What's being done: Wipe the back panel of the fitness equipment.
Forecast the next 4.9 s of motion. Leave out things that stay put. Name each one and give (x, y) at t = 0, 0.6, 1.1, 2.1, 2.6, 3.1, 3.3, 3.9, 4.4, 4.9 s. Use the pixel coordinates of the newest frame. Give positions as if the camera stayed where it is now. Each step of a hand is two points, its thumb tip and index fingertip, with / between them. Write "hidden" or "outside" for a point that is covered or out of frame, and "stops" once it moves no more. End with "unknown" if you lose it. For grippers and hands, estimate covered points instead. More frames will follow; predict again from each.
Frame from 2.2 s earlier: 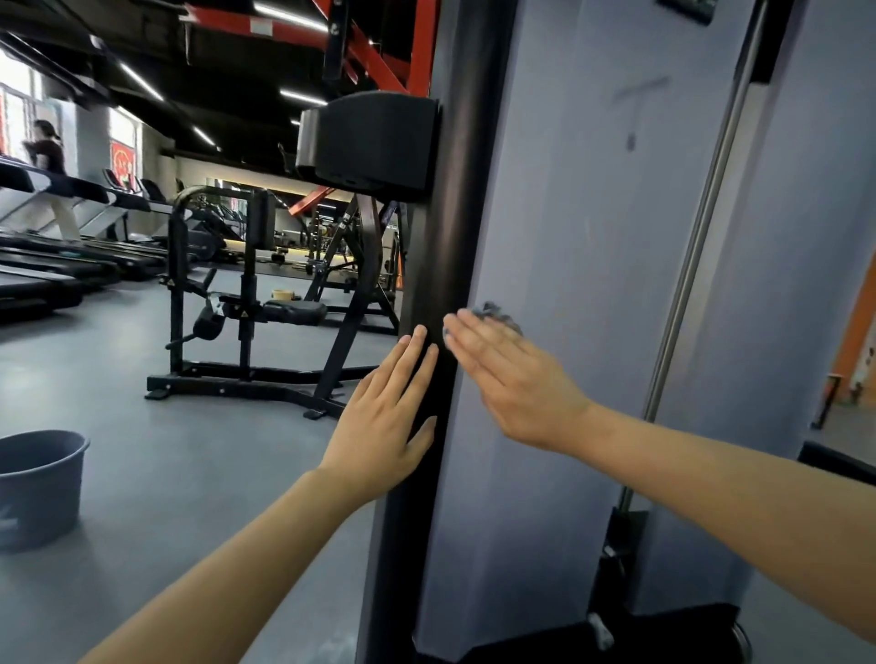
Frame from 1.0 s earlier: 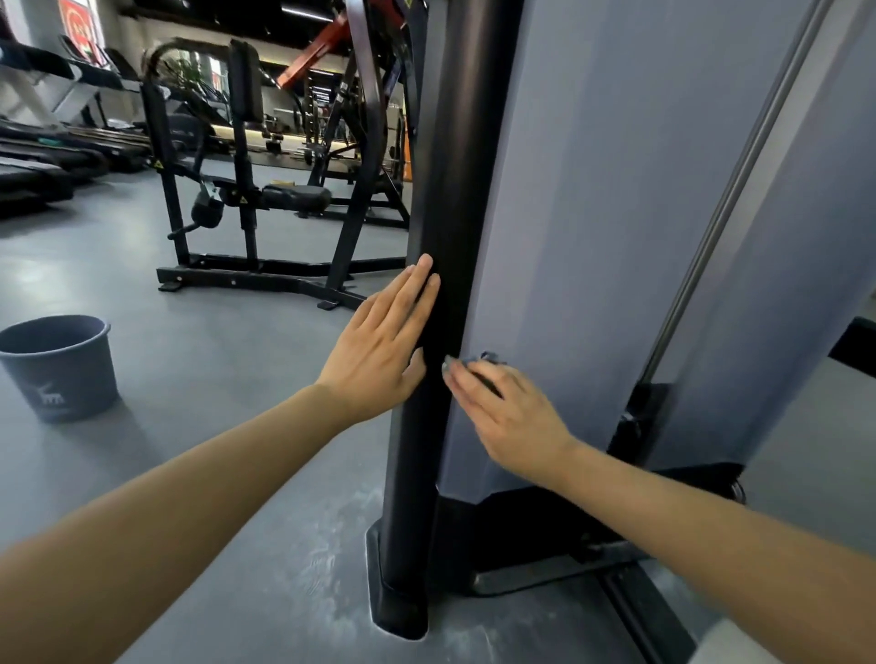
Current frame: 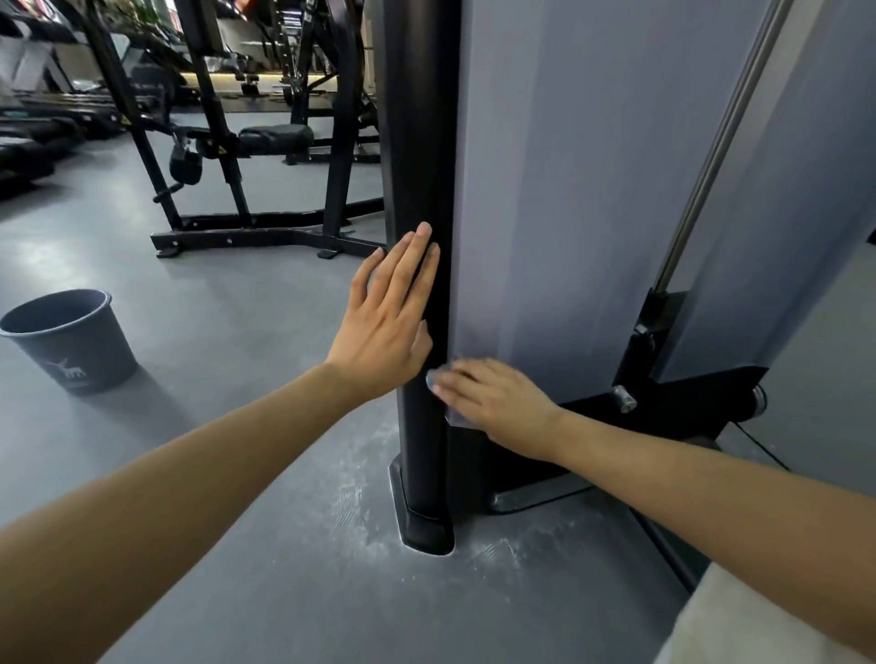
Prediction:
small blue-grey cloth: (441, 378) (454, 375) (459, 372) (475, 127) (488, 4) outside outside outside hidden hidden
left hand: (415, 321)/(425, 245) (422, 302)/(440, 222) (422, 280)/(444, 201) (421, 182)/(438, 91) (429, 124)/outside outside outside outside outside outside
right hand: (468, 396)/(437, 374) (492, 386)/(455, 372) (497, 382)/(466, 369) (499, 137)/(488, 116) (526, 26)/outside outside outside outside unknown

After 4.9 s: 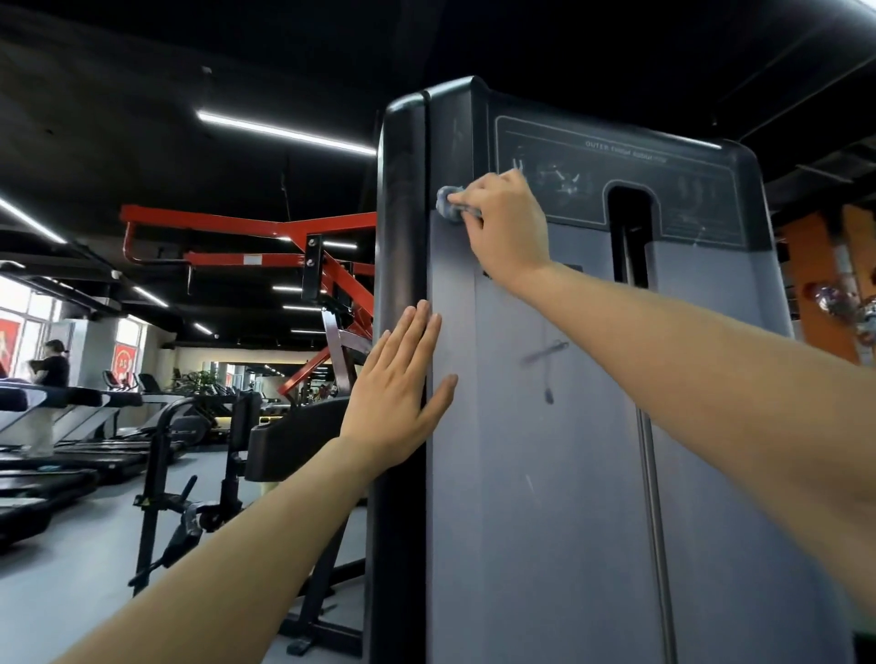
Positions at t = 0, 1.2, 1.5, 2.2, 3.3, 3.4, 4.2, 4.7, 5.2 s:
small blue-grey cloth: (450, 204) (466, 445) (468, 465) outside outside outside outside outside outside
left hand: (453, 372)/(433, 311) (434, 528)/(428, 440) (426, 603)/(430, 504) outside outside outside outside outside outside
right hand: (472, 203)/(455, 200) (493, 447)/(470, 439) (485, 473)/(471, 459) outside outside outside outside outside outside

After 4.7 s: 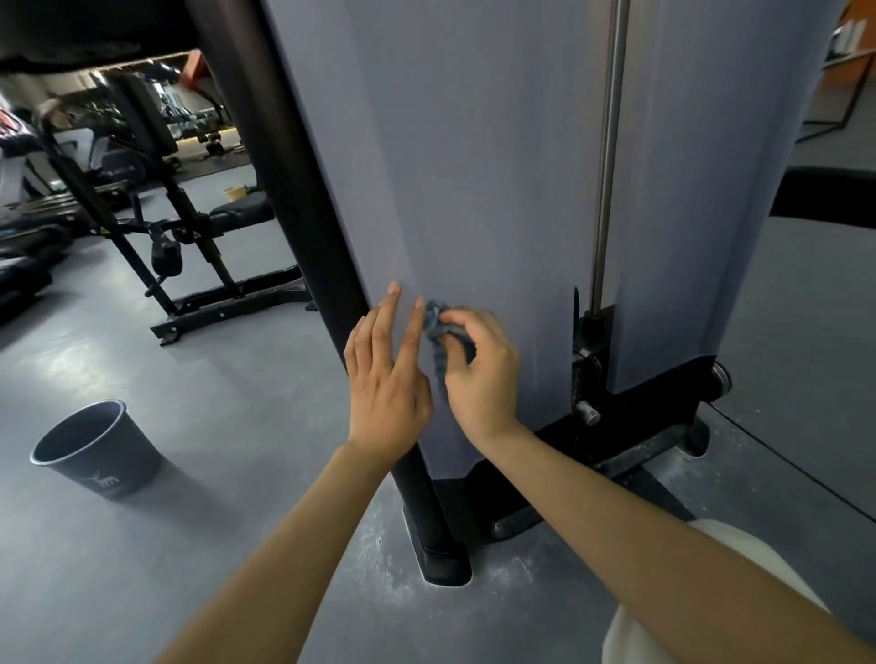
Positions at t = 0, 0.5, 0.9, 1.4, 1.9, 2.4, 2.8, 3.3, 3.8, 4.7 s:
small blue-grey cloth: (441, 329) (430, 294) (403, 179) outside outside outside outside outside outside outside
left hand: (405, 370)/(410, 303) (399, 345)/(399, 273) (371, 263)/(365, 174) (330, 106)/(294, 10) outside outside outside outside outside outside
right hand: (450, 334)/(446, 316) (435, 309)/(436, 278) (405, 224)/(409, 174) (355, 10)/outside outside outside outside outside outside outside

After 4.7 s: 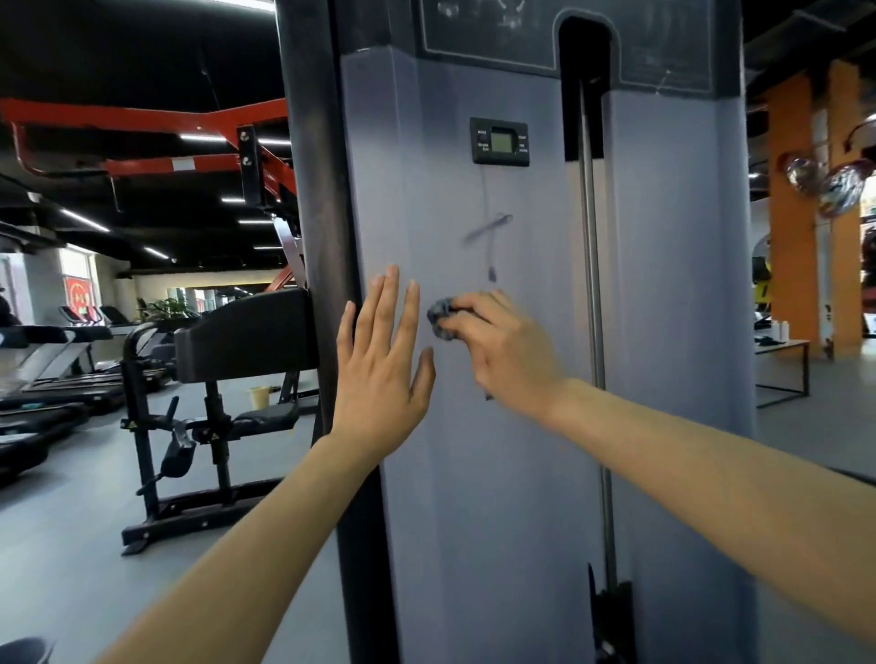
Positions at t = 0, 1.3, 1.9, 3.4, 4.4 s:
small blue-grey cloth: (443, 318) (462, 509) (472, 598) outside (507, 634)
left hand: (425, 346)/(406, 284) (429, 530)/(412, 470) (418, 623)/(423, 556) outside/(467, 631) outside/(473, 607)
right hand: (465, 324)/(447, 316) (481, 514)/(467, 512) (490, 601)/(478, 598) outside (525, 661)/(511, 630)

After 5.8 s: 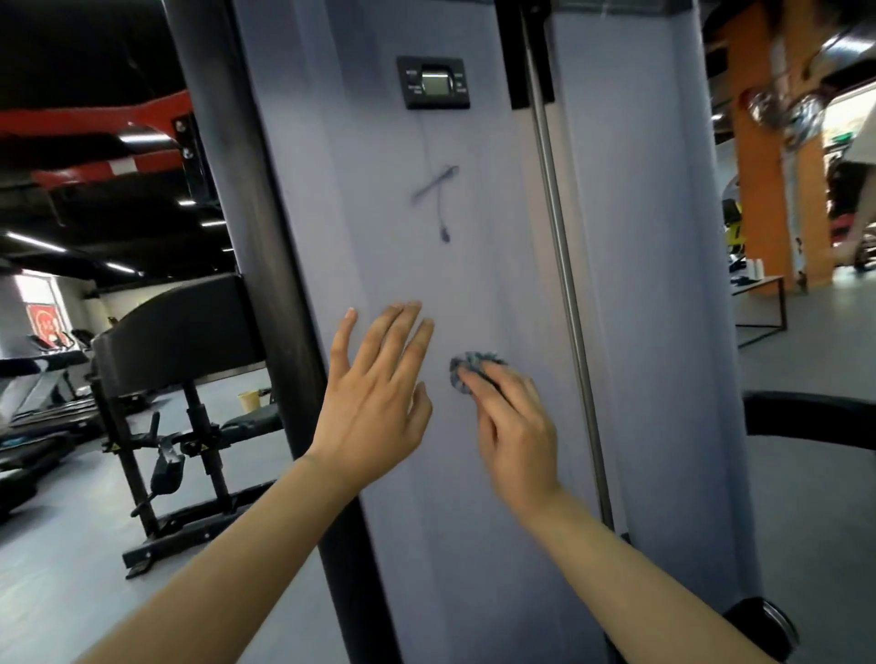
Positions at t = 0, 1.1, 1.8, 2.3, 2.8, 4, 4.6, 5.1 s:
small blue-grey cloth: (472, 370) (436, 144) (447, 182) (452, 176) (455, 163) (473, 271) (478, 338) (503, 484)
left hand: (416, 378)/(416, 314) (414, 240)/(405, 186) (424, 253)/(412, 191) (435, 261)/(420, 192) (436, 275)/(423, 210) (445, 365)/(441, 307) (453, 425)/(450, 366) (456, 499)/(465, 448)
right hand: (481, 393)/(468, 367) (438, 177)/(429, 135) (458, 196)/(452, 181) (465, 187)/(458, 171) (464, 174)/(457, 158) (485, 284)/(479, 274) (498, 339)/(490, 336) (541, 484)/(518, 483)

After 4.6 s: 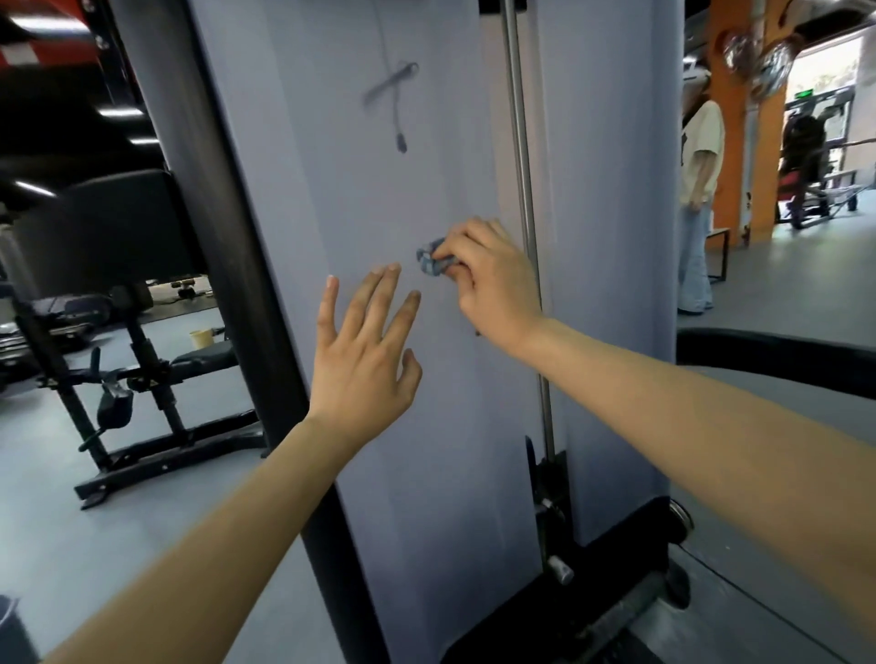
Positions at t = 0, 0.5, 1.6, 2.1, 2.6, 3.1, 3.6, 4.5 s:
small blue-grey cloth: (434, 259) (455, 403) (472, 480) (480, 512) (493, 594) (509, 586) (510, 537) (501, 491)
left hand: (407, 344)/(405, 286) (409, 415)/(419, 367) (433, 517)/(444, 470) (447, 539)/(459, 489) (459, 557)/(476, 502) (472, 545)/(484, 494) (484, 527)/(495, 476) (470, 480)/(481, 433)
right hand: (454, 261)/(446, 258) (490, 402)/(468, 402) (491, 491)/(482, 483) (499, 521)/(489, 515) (518, 607)/(505, 596) (526, 593)/(520, 582) (516, 517)/(512, 506) (510, 497)/(505, 483)

